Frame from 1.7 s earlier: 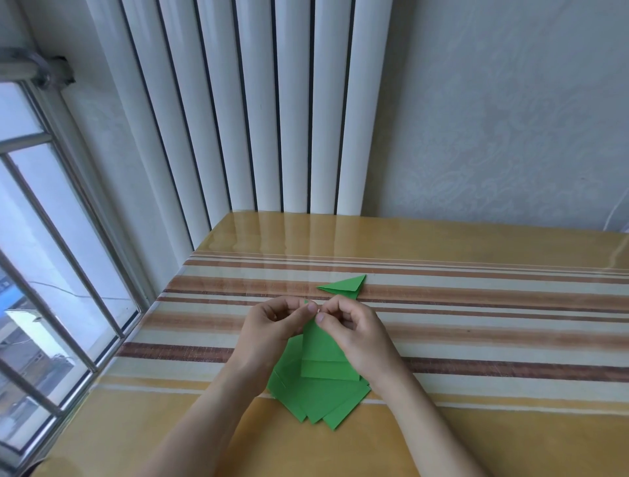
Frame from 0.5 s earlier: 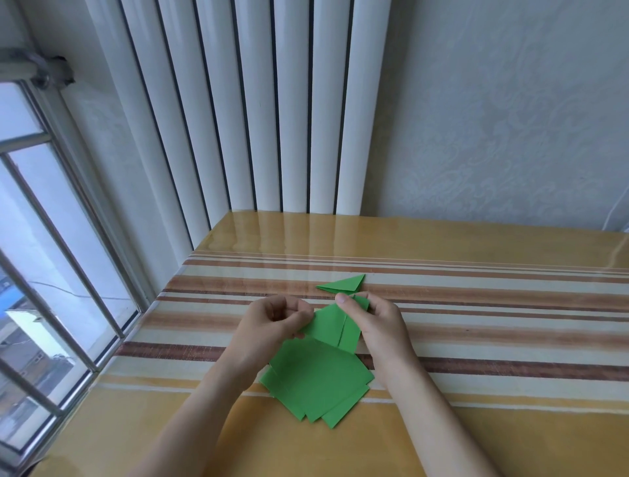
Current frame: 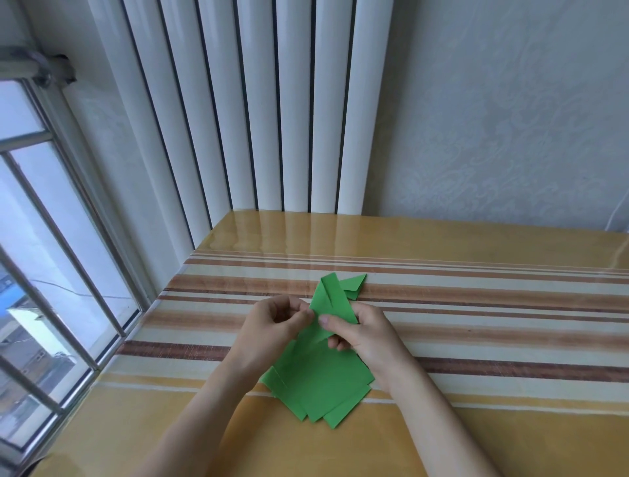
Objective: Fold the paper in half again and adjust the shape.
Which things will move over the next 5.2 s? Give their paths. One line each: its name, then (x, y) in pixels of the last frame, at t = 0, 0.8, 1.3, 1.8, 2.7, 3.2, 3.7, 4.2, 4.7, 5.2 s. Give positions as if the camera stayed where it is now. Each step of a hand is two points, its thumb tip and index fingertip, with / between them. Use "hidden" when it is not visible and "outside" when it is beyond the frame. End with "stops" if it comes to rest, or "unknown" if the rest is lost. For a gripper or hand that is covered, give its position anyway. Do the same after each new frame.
green folded paper triangle: (331, 307) (322, 315) (323, 314) (321, 321) (326, 340) (327, 346) (321, 332) (331, 343) stops
left hand: (310, 309)/(311, 319) (299, 307)/(301, 307) (291, 303)/(297, 299) (291, 307)/(296, 299) (311, 313)/(308, 311) (309, 308)/(311, 314) (300, 301)/(302, 311) (310, 309)/(313, 312) (313, 306)/(313, 313) (313, 308)/(314, 308)
right hand: (321, 317)/(319, 318) (329, 311)/(321, 306) (334, 311)/(324, 297) (332, 310)/(318, 298) (320, 306)/(316, 315) (313, 318)/(316, 321) (326, 310)/(325, 319) (321, 311)/(319, 318) stops

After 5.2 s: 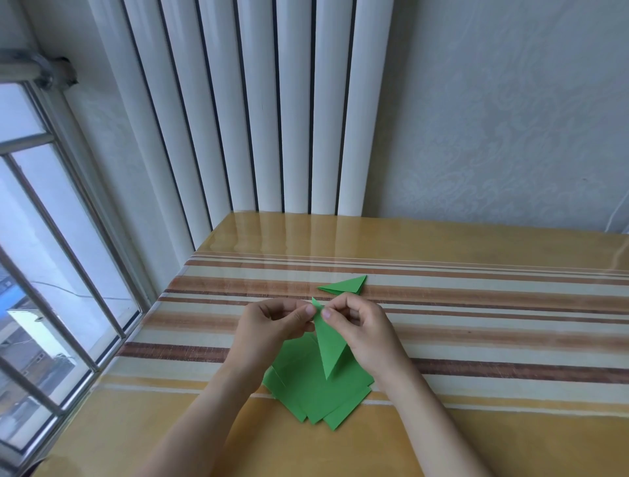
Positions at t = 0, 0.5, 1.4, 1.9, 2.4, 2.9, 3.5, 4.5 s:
green folded paper triangle: (329, 340) (316, 335) (315, 320) (317, 337) (320, 344) (324, 345) (324, 353) (329, 352)
left hand: (313, 310)/(314, 310) (303, 302)/(301, 309) (306, 320)/(305, 306) (305, 318)/(310, 304) (311, 320)/(317, 309) (327, 315)/(314, 319) (309, 322)/(317, 313) (305, 314)/(308, 317)
right hand: (322, 310)/(322, 316) (316, 314)/(318, 318) (313, 323)/(318, 302) (333, 312)/(328, 319) (327, 300)/(326, 313) (328, 308)/(323, 317) (324, 313)/(325, 315) (323, 318)/(312, 316)

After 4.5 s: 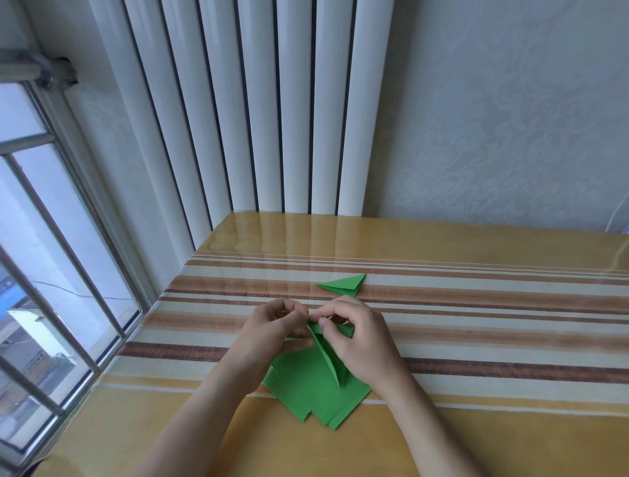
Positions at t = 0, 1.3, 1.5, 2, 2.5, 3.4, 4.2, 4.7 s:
green folded paper triangle: (329, 352) (333, 332) (332, 332) (335, 333) (335, 322) (330, 331) (334, 334) (318, 304)
left hand: (306, 314)/(308, 317) (308, 316)/(308, 311) (310, 317)/(306, 313) (315, 318)/(308, 309) (314, 317)/(313, 314) (303, 308)/(304, 311) (315, 315)/(315, 317) (299, 301)/(300, 302)
right hand: (323, 318)/(312, 316) (331, 309)/(329, 315) (332, 308)/(326, 313) (323, 311)/(329, 312) (315, 319)/(323, 315) (327, 304)/(327, 313) (328, 303)/(331, 319) (321, 321)/(318, 321)

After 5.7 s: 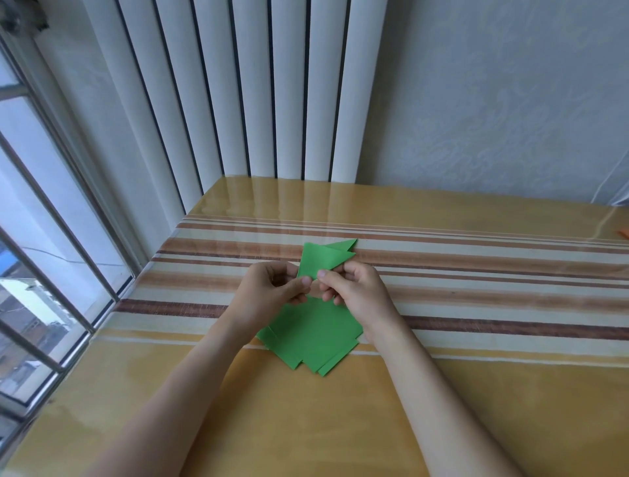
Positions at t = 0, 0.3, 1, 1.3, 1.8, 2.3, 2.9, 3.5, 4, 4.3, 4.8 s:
green folded paper triangle: (318, 260) (318, 262) (305, 270) (311, 280) (314, 262) (303, 289) (315, 297) (310, 279) (302, 266) stops
left hand: (310, 282)/(306, 286) (307, 282)/(305, 289) (299, 261)/(300, 280) (302, 266)/(303, 276) (300, 274)/(302, 281) (308, 270)/(308, 277) (310, 270)/(307, 278) (295, 258)/(290, 269) (310, 267)/(303, 281) (304, 275)/(300, 283) (301, 275)/(292, 291)
right hand: (323, 274)/(323, 283) (334, 261)/(328, 280) (332, 256)/(319, 279) (332, 255)/(326, 280) (328, 263)/(326, 273) (310, 275)/(309, 281) (313, 275)/(311, 281) (329, 267)/(327, 275) (331, 267)/(328, 270) (328, 275)/(324, 275) (331, 272)/(328, 281)

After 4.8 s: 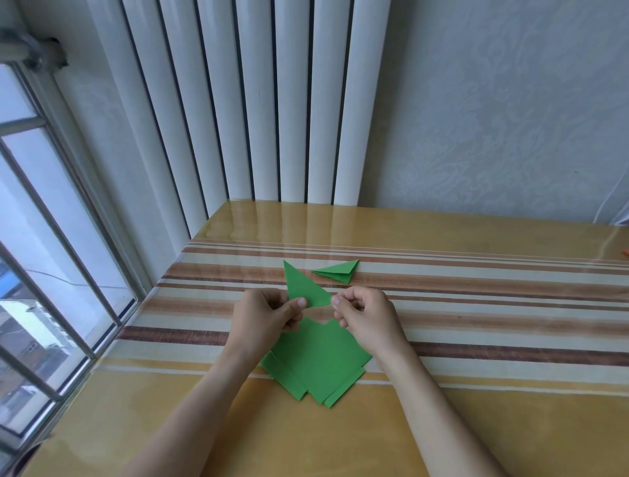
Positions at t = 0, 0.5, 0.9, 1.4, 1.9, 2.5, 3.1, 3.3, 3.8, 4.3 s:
green folded paper triangle: (303, 289) (305, 308) (314, 318) (309, 310) (318, 299) (316, 316) (327, 336) (326, 334) (315, 317) (314, 306)
left hand: (305, 301)/(296, 318) (311, 295)/(309, 301) (314, 295)/(304, 309) (295, 284)/(296, 291) (292, 285)/(294, 289) (313, 298)/(313, 310) (312, 297)/(311, 305) (309, 292)/(308, 302) (296, 282)/(295, 294) (307, 299)/(308, 307)
right hand: (336, 297)/(332, 306) (323, 303)/(323, 309) (320, 301)/(320, 308) (323, 300)/(323, 309) (341, 284)/(338, 299) (322, 294)/(319, 302) (319, 300)/(319, 309) (319, 298)/(320, 309) (330, 297)/(329, 306) (333, 300)/(329, 303)

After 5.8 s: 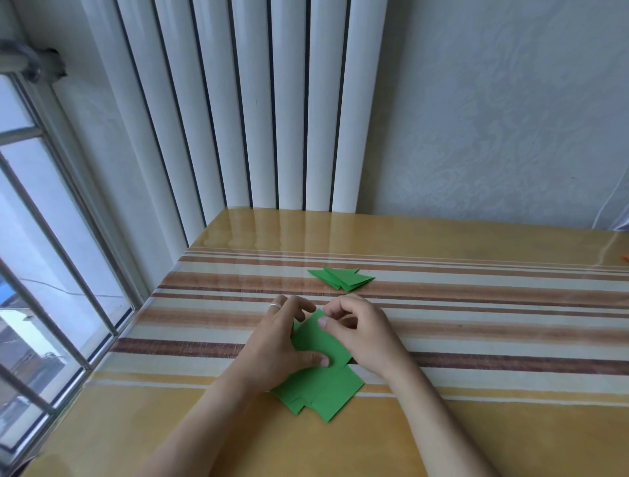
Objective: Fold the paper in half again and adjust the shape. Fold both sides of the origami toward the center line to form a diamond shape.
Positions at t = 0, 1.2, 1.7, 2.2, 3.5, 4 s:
green square paper sheet: (320, 340) (313, 319) (308, 322) (308, 319) (295, 326) (300, 302)
left hand: (331, 358)/(315, 311) (287, 298)/(290, 311) (284, 296)/(289, 307) (287, 300)/(281, 303) (287, 279)/(305, 299) (294, 295)/(284, 288)
right hand: (321, 318)/(325, 320) (333, 300)/(332, 302) (321, 309)/(322, 301) (321, 307)/(320, 301) (326, 308)/(325, 312) (330, 294)/(327, 294)

